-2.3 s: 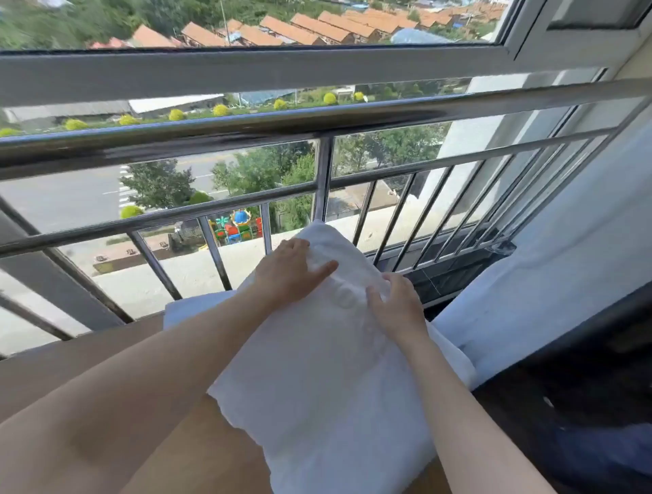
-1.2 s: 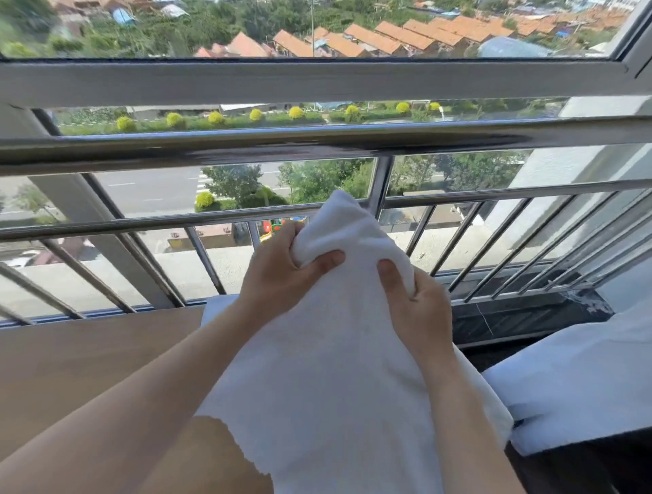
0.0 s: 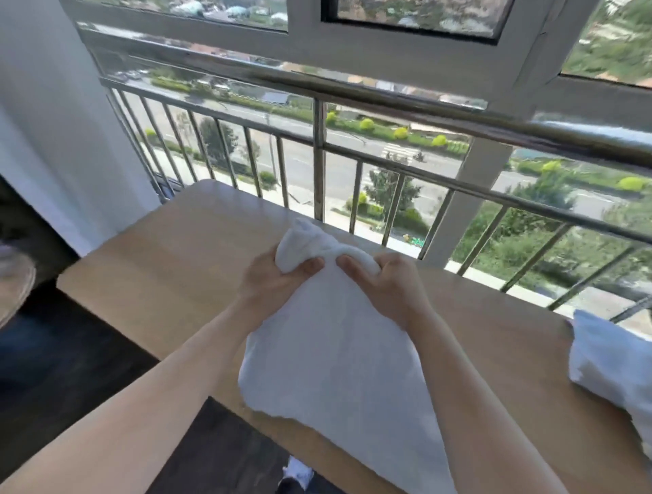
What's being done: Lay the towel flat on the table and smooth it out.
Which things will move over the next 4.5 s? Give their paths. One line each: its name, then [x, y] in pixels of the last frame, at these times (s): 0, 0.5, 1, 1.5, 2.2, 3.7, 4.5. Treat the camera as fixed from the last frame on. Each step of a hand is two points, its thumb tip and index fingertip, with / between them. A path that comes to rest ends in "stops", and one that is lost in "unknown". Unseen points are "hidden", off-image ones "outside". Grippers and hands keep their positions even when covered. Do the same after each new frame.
white embossed hotel towel: [346, 372] [295, 304] [260, 288] [249, 290] [267, 303] [267, 288] [251, 293]
left hand: [323, 256]/[312, 246] [270, 238]/[267, 201] [254, 225]/[261, 227] [229, 232]/[223, 227] [224, 220]/[227, 234] [191, 228]/[203, 257] [169, 278]/[172, 278]
right hand: [341, 259]/[380, 287] [286, 232]/[307, 252] [267, 235]/[267, 228] [272, 239]/[274, 241] [307, 251]/[314, 254] [222, 257]/[242, 248] [189, 274]/[210, 256]

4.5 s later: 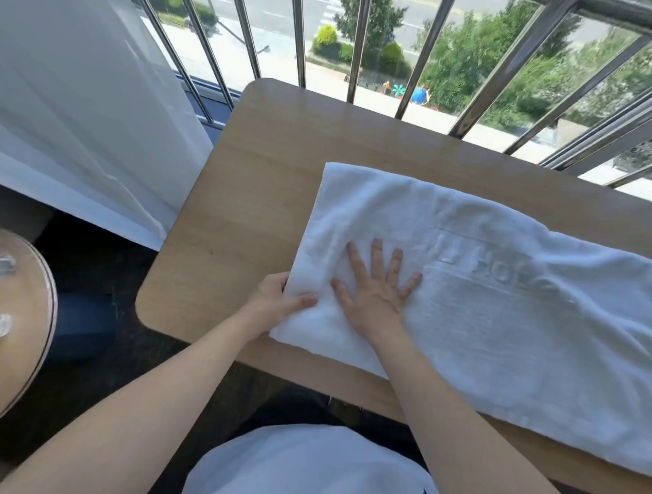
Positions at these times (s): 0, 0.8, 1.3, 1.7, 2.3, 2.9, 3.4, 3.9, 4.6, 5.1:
white embossed hotel towel: [479, 316] [503, 319] [444, 290] [458, 294] [495, 302] [508, 306] [523, 304] [522, 313] [498, 308] [500, 303]
left hand: [322, 296]/[314, 286] [406, 312]/[387, 266] [538, 325]/[520, 271] [565, 316]/[536, 273] [609, 336]/[588, 288] [635, 342]/[639, 307] outside [648, 393]/[644, 353] [563, 319]/[561, 284] [567, 324]/[561, 291]
right hand: [335, 276]/[353, 241] [429, 310]/[438, 278] [591, 294]/[591, 273] [582, 260]/[590, 245] [625, 260]/[625, 255] outside outside outside [595, 352]/[607, 318] outside

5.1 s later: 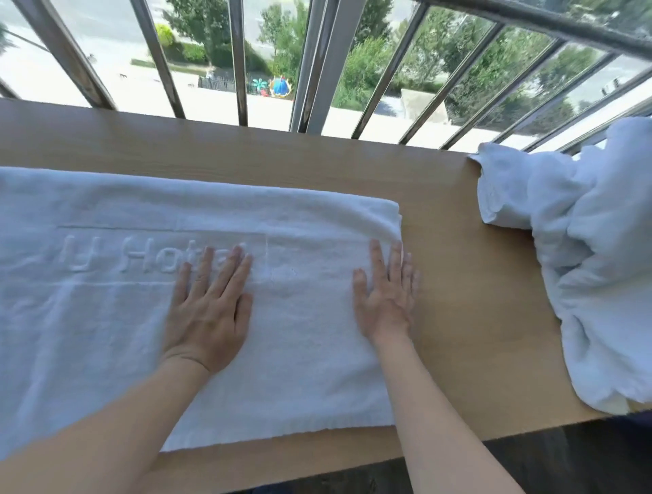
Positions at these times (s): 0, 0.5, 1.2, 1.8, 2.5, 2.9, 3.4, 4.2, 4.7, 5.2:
white embossed hotel towel: [148, 300] [149, 297] [145, 293] [142, 296] [125, 308] [133, 299] [114, 293] [115, 292] [105, 291] [106, 290]
left hand: [242, 295]/[241, 258] [245, 291]/[241, 253] [243, 290]/[240, 252] [180, 319]/[186, 278] outside outside outside outside outside outside
right hand: [360, 271]/[378, 243] [328, 222]/[342, 194] [345, 313]/[363, 281] [220, 314]/[251, 280] [17, 311]/[69, 265] [28, 305]/[77, 262] [34, 304]/[81, 261] stops

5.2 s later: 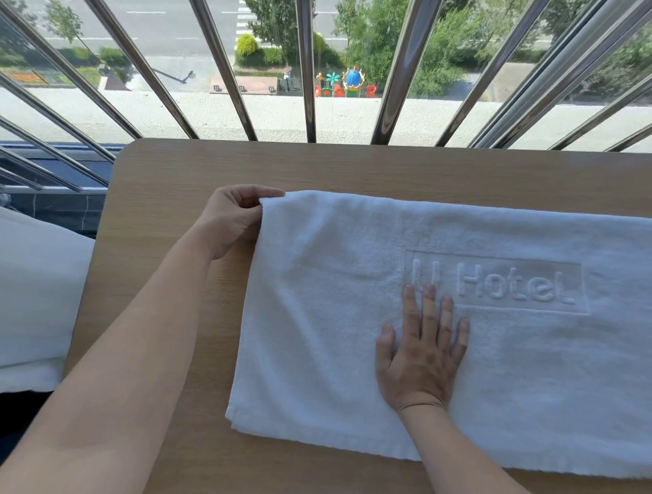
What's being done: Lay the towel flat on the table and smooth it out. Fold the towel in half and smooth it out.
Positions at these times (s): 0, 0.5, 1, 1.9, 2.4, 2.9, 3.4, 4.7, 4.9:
white embossed hotel towel: [489, 326] [489, 325] [491, 326] [492, 329] [494, 333] [482, 321] [487, 317] [649, 380] [627, 371]
left hand: [276, 208]/[283, 198] [262, 201]/[275, 189] [365, 310]/[368, 273] [354, 269]/[345, 228] [352, 362]/[333, 314] [487, 358]/[468, 308] [636, 324]/[612, 273] outside outside
right hand: [393, 326]/[417, 289] [393, 327]/[415, 288] [394, 325]/[415, 288] [396, 326]/[414, 288] [397, 325]/[409, 288] [510, 351]/[517, 312] outside outside outside

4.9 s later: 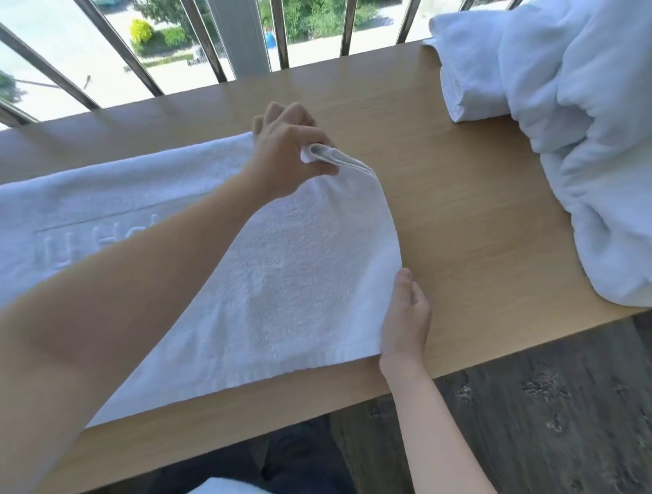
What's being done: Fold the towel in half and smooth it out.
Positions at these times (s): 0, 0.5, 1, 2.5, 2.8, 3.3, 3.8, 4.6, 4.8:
white embossed hotel towel: [199, 304] [155, 302] outside outside outside outside outside outside outside
left hand: [337, 167]/[331, 150] [220, 145]/[227, 155] outside outside outside outside outside outside outside
right hand: [404, 269]/[381, 290] [264, 275]/[279, 311] [33, 344]/[4, 369] outside outside outside outside outside outside

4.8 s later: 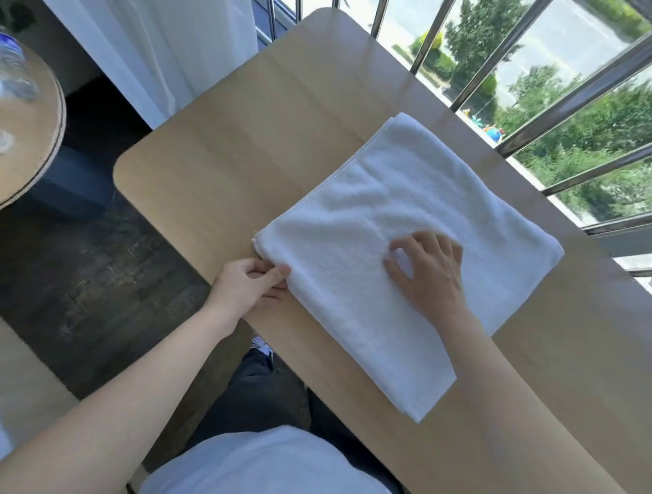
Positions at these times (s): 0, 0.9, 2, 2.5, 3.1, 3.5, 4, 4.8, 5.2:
white embossed hotel towel: [402, 255] [479, 273] [477, 279] [480, 280] [486, 282] [482, 279] [482, 277] [480, 278] [485, 278]
left hand: [290, 266]/[280, 270] [408, 258]/[389, 256] [450, 294]/[459, 257] [448, 291]/[460, 256] [457, 297]/[480, 277] [494, 225]/[515, 193] [501, 266]/[531, 253] [527, 254]/[541, 224] [438, 298]/[454, 260]
right hand: [390, 259]/[395, 250] [452, 297]/[464, 279] [518, 277]/[532, 248] [547, 275]/[576, 260] [484, 313]/[513, 295] [477, 309]/[512, 295] stops

